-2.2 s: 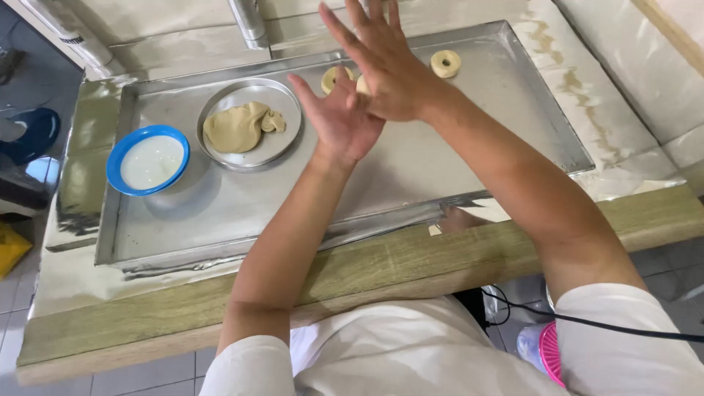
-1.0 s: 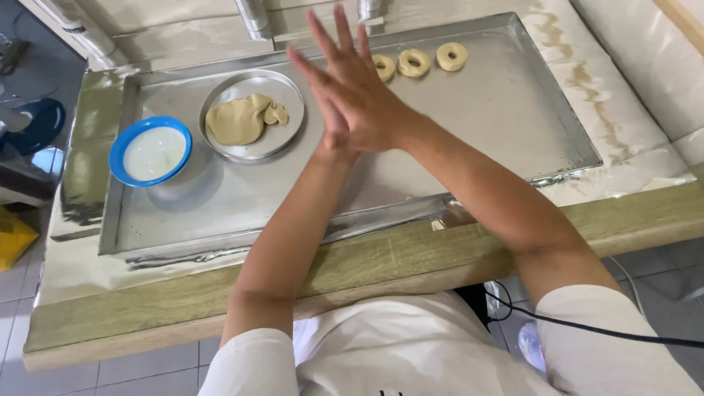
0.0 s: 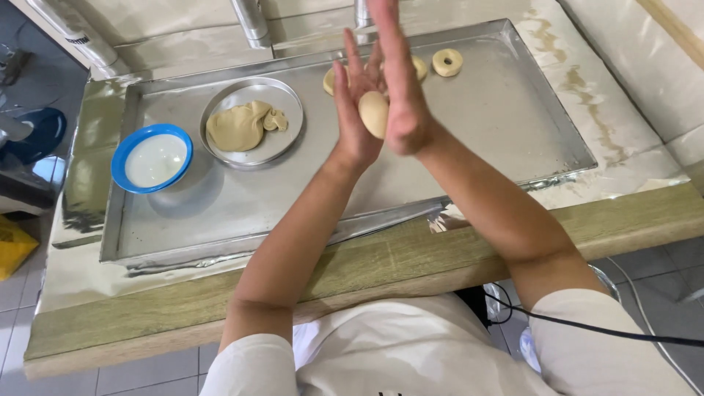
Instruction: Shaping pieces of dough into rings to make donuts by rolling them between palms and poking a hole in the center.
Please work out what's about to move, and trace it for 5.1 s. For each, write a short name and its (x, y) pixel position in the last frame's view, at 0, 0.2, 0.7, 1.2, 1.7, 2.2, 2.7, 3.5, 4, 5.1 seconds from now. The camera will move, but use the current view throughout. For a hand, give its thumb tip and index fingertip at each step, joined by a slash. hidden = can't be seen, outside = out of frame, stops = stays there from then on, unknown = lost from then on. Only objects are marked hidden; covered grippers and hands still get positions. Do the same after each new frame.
small piece of pale dough: (374, 113) (382, 94) (383, 95) (371, 70) (400, 58) (397, 59) (382, 96) (396, 89) (406, 84) (408, 89)
left hand: (331, 65)/(346, 26) (317, 52)/(367, 12) (324, 55)/(364, 26) (374, 58)/(364, 34) (385, 66)/(373, 18) (377, 54)/(365, 29) (410, 102)/(404, 32) (384, 78)/(380, 25) (393, 85)/(384, 15) (410, 105)/(371, 5)
right hand: (411, 128)/(381, 7) (411, 74)/outside (418, 38)/outside (412, 33)/(370, 5) (435, 10)/(390, 6) (416, 23)/(370, 21) (409, 21)/(349, 22) (357, 111)/(373, 70) (366, 85)/(378, 58) (366, 101)/(388, 73)

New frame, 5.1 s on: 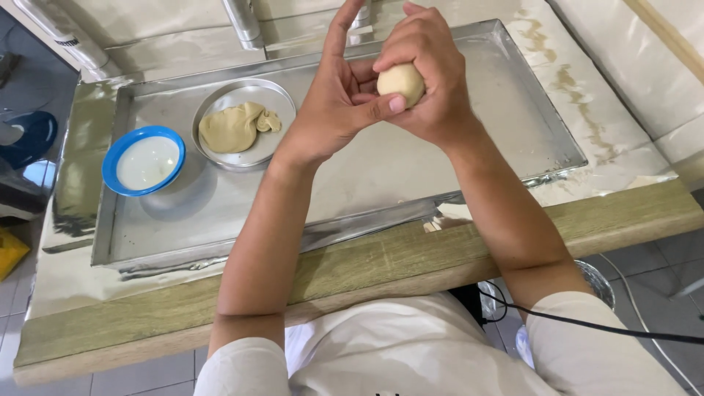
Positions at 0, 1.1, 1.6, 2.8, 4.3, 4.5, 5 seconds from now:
small piece of pale dough: (400, 85) (396, 101) (382, 109) (395, 111) (406, 117) (393, 112) (400, 137)
left hand: (403, 102)/(362, 0) (400, 116)/(377, 4) (393, 124)/(371, 5) (405, 125)/outside (411, 130)/(390, 5) (404, 130)/outside (402, 141)/(386, 3)
right hand: (357, 97)/(380, 68) (361, 144)/(357, 78) (353, 148)/(350, 92) (353, 120)/(374, 111) (374, 124)/(378, 108) (370, 173)/(357, 82) (370, 183)/(361, 126)

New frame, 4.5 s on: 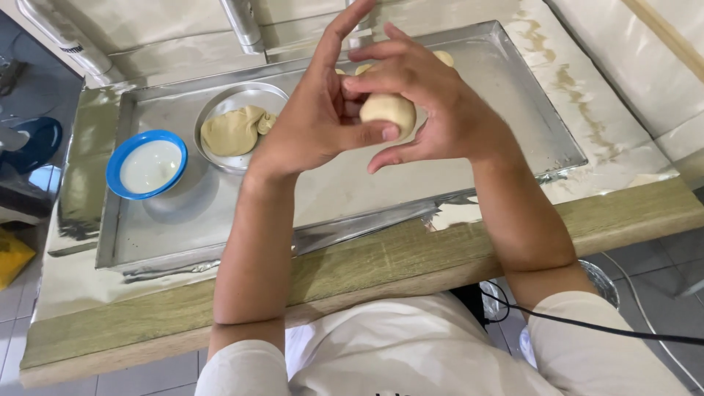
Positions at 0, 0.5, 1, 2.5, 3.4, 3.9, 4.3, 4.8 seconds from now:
small piece of pale dough: (387, 114) (395, 139) (392, 112) (410, 114) (403, 142) (406, 136) (411, 143) (416, 133)
left hand: (398, 132)/(371, 5) (396, 143)/(379, 8) (415, 134)/(366, 0) (420, 139)/(363, 2) (416, 138)/(367, 4) (417, 157)/(382, 6) stops
right hand: (367, 175)/(352, 86) (367, 184)/(357, 129) (385, 122)/(366, 97) (406, 138)/(388, 93) (357, 173)/(364, 114) (376, 148)/(361, 112) (368, 183)/(369, 122) (388, 127)/(391, 110)

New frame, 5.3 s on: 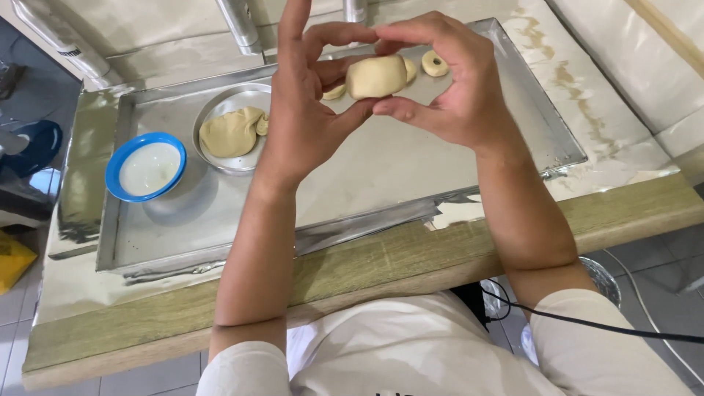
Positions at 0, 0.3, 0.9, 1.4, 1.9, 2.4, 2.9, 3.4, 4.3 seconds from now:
small piece of pale dough: (376, 77) (379, 83) (367, 64) (369, 68) (372, 74) (377, 75) (372, 71) (363, 80) (362, 82)
left hand: (387, 94)/outside (385, 86)/(331, 8) (369, 78)/(352, 42) (365, 75)/(348, 36) (366, 76)/(349, 38) (369, 79)/(354, 39) (367, 81)/(359, 41) (361, 86)/(367, 38) (358, 92)/(356, 32)
right hand: (370, 108)/(379, 33) (372, 100)/(385, 61) (365, 70)/(359, 47) (367, 73)/(362, 50) (366, 76)/(373, 39) (373, 77)/(371, 42) (380, 80)/(383, 34) (374, 84)/(381, 40) (373, 89)/(377, 48)

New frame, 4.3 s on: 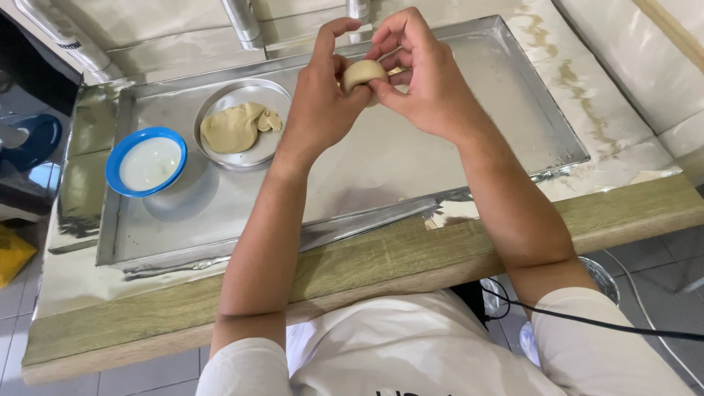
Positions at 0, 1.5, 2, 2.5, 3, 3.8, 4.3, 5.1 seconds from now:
small piece of pale dough: (364, 79) (366, 74) (374, 75) (372, 75) (371, 69) (375, 79) (389, 103) (383, 85)
left hand: (360, 89)/(358, 29) (363, 76)/(356, 4) (376, 94)/(360, 3) (362, 77)/(357, 2) (369, 83)/(353, 1) (362, 74)/(363, 5) (375, 86)/(388, 12) (379, 84)/(379, 10)
right hand: (376, 86)/(379, 45) (376, 68)/(366, 40) (380, 61)/(367, 50) (381, 66)/(368, 38) (392, 54)/(367, 32) (394, 103)/(364, 46) (344, 118)/(360, 79) (355, 104)/(362, 56)

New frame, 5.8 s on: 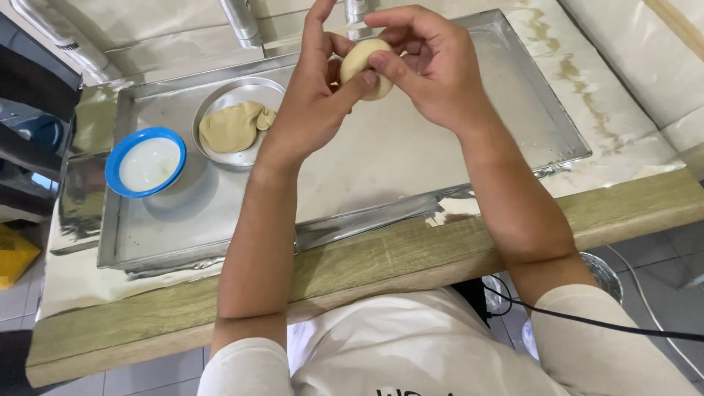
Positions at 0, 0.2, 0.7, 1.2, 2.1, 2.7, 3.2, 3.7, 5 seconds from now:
small piece of pale dough: (367, 68) (372, 68) (366, 73) (373, 122) (372, 123) (373, 124) (373, 123) (372, 123) (373, 107)
left hand: (371, 72)/outside (374, 69)/outside (370, 85)/(339, 6) (379, 140)/(375, 86) (357, 125)/(359, 113) (357, 136)/(362, 105) (359, 138)/(362, 116) (354, 127)/(359, 112) (371, 104)/(366, 86)
right hand: (370, 55)/(367, 23) (374, 51)/(372, 23) (367, 62)/(364, 33) (371, 109)/(370, 102) (380, 142)/(378, 126) (389, 143)/(381, 122) (385, 143)/(376, 122) (382, 141)/(375, 125) (369, 106)/(377, 108)

